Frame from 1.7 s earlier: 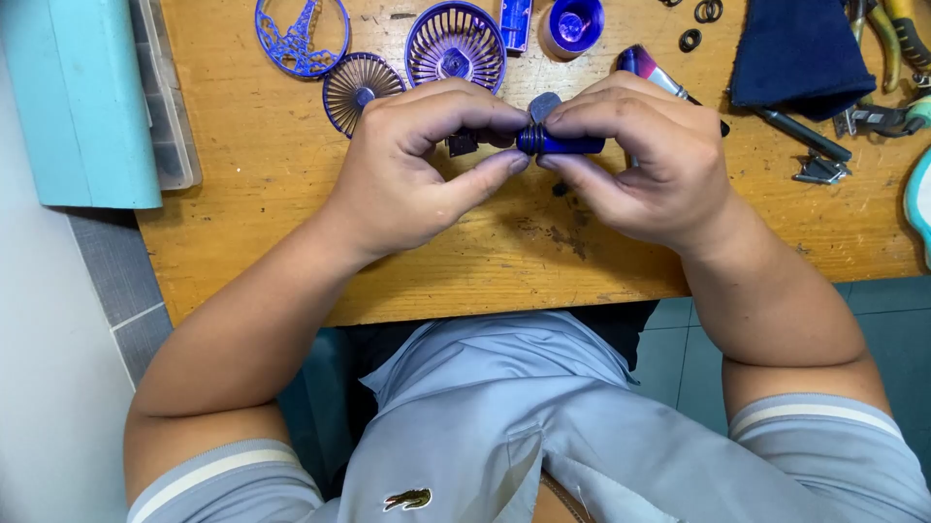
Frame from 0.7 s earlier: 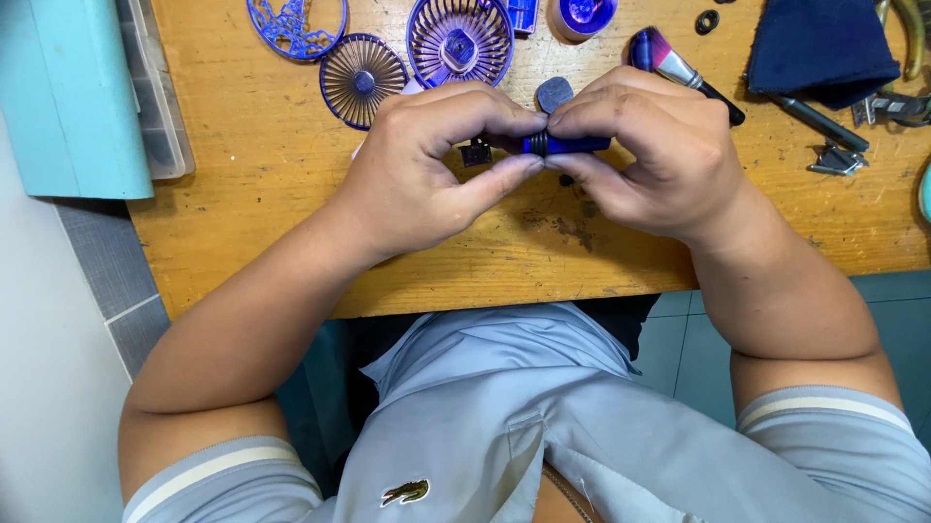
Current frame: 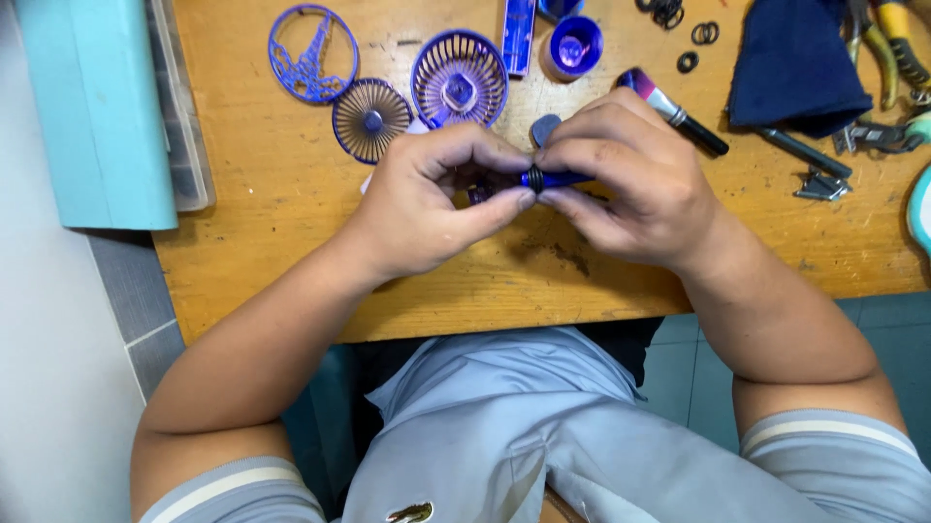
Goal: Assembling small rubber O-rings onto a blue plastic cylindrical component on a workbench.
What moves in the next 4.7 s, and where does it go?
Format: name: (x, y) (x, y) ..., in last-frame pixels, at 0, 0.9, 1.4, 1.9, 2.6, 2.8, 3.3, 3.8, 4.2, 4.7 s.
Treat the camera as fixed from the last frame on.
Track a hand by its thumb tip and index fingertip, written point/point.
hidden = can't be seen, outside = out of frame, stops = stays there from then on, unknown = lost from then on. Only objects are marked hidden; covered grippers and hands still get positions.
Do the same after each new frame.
blue cylinder with wired circuit board: (551, 179) (530, 188) (538, 166) (528, 151) (532, 157) (533, 156) (538, 153) stops
black rubber O-ring: hidden hidden hidden hidden (582, 148) (582, 146) (581, 141) (574, 129) stops
left hand: (528, 197)/(525, 169) (518, 204)/(497, 185) (505, 190)/(483, 170) (496, 175)/(485, 129) (485, 171)/(498, 141) (484, 168)/(497, 141) (492, 175)/(500, 145) (492, 173)/(496, 150) (513, 184)/(522, 167) (515, 191)/(533, 170)
right hand: (541, 191)/(541, 159) (533, 212)/(533, 163) (671, 21)/(693, 11) outside/(734, 13) (584, 150)/(601, 136) (585, 141)/(602, 133) (590, 138)/(599, 120) (583, 146)/(584, 116) (582, 148)/(583, 115) (576, 149)/(570, 110)

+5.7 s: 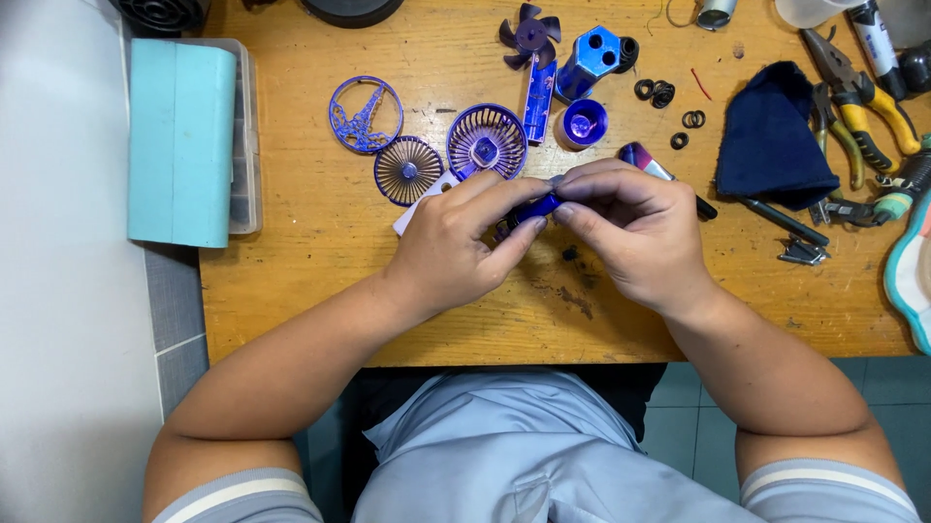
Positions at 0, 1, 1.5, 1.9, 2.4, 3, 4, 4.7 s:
blue cylinder with wired circuit board: (532, 211) (549, 209) (546, 206) (536, 204) (545, 198) (545, 224) (574, 208) (576, 212)
black rubber O-ring: (556, 198) (554, 211) (551, 210) (550, 206) (548, 200) (556, 223) (590, 204) (581, 211)
left hand: (541, 218)/(553, 185) (539, 227)/(537, 218) (539, 226)/(536, 205) (537, 218)/(540, 193) (537, 218)/(539, 207) (549, 237)/(544, 213) (534, 225)/(540, 198) (537, 223)/(544, 198)
right hand: (556, 206)/(560, 191) (564, 218)/(567, 214) (564, 219)/(560, 215) (565, 223)/(557, 199) (561, 226)/(548, 213) (564, 227)/(553, 207) (582, 221)/(614, 182) (584, 218)/(596, 193)

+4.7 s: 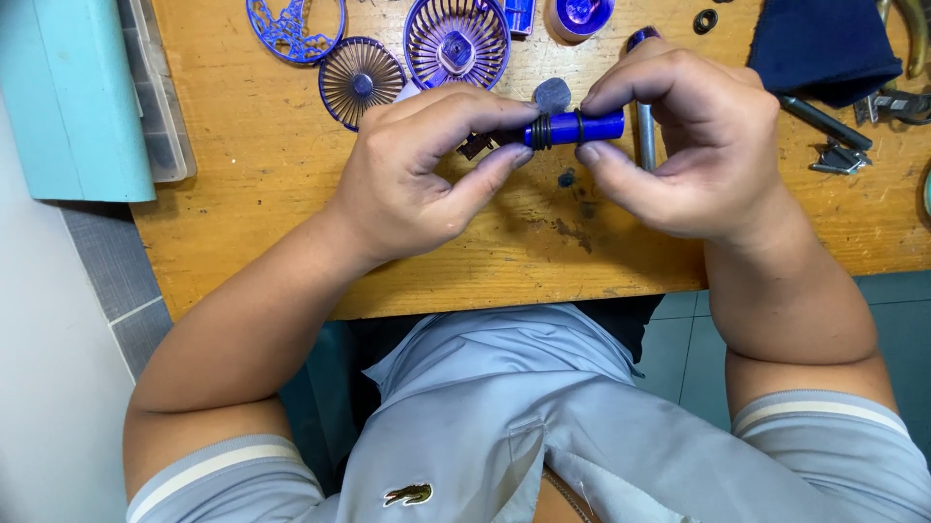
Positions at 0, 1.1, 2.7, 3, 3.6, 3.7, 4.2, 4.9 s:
blue cylinder with wired circuit board: (572, 129) (560, 153) (527, 92) (539, 132) (526, 139) (527, 138) (522, 142) (529, 152)
black rubber O-ring: (579, 128) (543, 151) hidden hidden hidden hidden hidden hidden
black rubber O-ring: hidden hidden hidden (580, 91) (565, 134) (565, 137) (551, 143) (558, 147)
left hand: (522, 147)/(530, 113) (527, 167)/(535, 136) (494, 113)/(518, 86) (512, 137)/(546, 118) (539, 162)/(536, 128) (536, 159)/(540, 127) (551, 177)/(550, 102) (540, 166)/(553, 117)
right hand: (582, 136)/(598, 101) (543, 166)/(545, 138) unknown

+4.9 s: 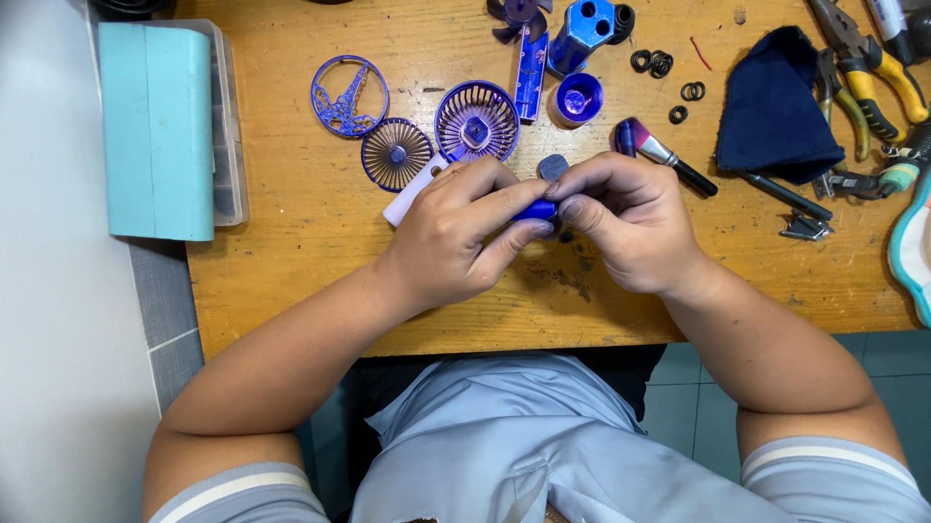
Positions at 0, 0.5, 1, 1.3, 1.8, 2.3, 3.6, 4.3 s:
blue cylinder with wired circuit board: (534, 211) (537, 216) (536, 224) (537, 224) (537, 217) (531, 199) (537, 203) (564, 202)
left hand: (542, 221)/(553, 184) (547, 226)/(561, 190) (546, 232)/(564, 201) (548, 233)/(562, 203) (545, 236)/(556, 192) (526, 217)/(527, 182) (532, 220)/(519, 191) (535, 217)/(537, 191)
right hand: (558, 199)/(550, 194) (560, 197)/(555, 197) (570, 196)/(562, 192) (573, 192)/(563, 195) (593, 198)/(596, 182) (552, 206)/(566, 171) (556, 220)/(551, 172) (551, 211)/(552, 183)

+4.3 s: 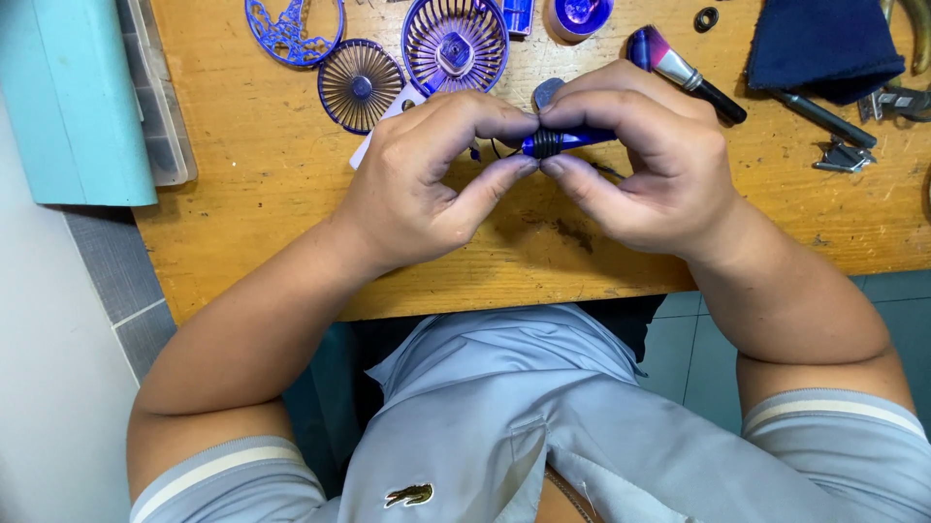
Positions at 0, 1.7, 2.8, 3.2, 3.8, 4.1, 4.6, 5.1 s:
blue cylinder with wired circuit board: (563, 141) (523, 85) (526, 86) (529, 101) (530, 109) (544, 118) (540, 116) (546, 127)
black rubber O-ring: hidden hidden (593, 109) (551, 137) (553, 144) hidden hidden hidden
left hand: (527, 161)/(530, 128) (494, 127)/(500, 82) (521, 124)/(551, 88) (524, 141)/(548, 98) (525, 158)/(535, 125) (528, 165)/(545, 127) (526, 168)/(537, 129) (534, 172)/(548, 143)

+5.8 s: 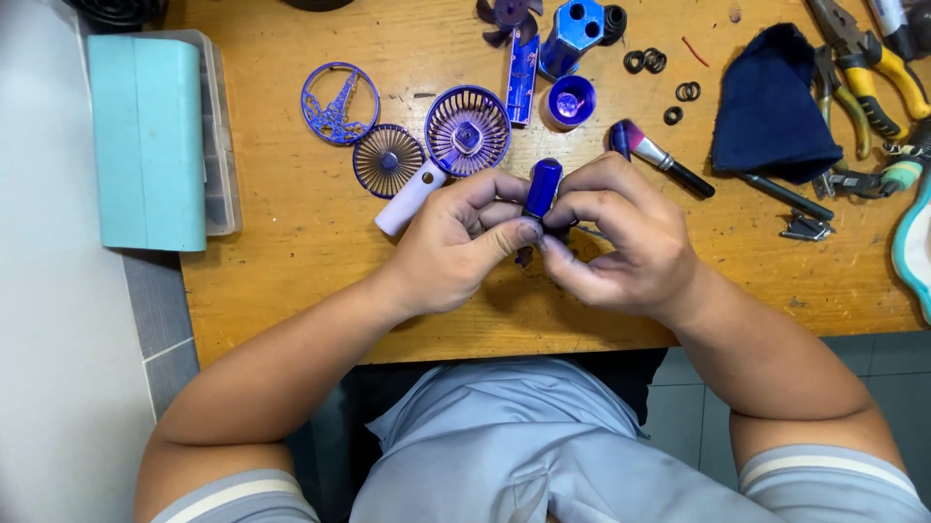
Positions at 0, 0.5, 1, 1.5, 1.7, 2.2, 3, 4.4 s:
blue cylinder with wired circuit board: (541, 193) (539, 193) (540, 195) (522, 177) (523, 187) (531, 206) (526, 211) (534, 214)
black rubber O-ring: hidden (560, 219) (570, 216) (576, 190) (594, 174) (558, 196) (547, 205) (545, 211)
left hand: (534, 228)/(541, 207) (528, 224)/(548, 201) (526, 222)/(550, 202) (527, 215)/(530, 180) (533, 220)/(513, 184) (540, 230)/(542, 182) (543, 232)/(538, 186) (535, 228)/(540, 189)
right hand: (539, 233)/(554, 216) (535, 236)/(555, 208) (533, 235)/(558, 205) (582, 202)/(580, 177) (608, 167)/(608, 152) (562, 199)/(562, 193) (549, 215)/(560, 197) (555, 205)/(550, 204)

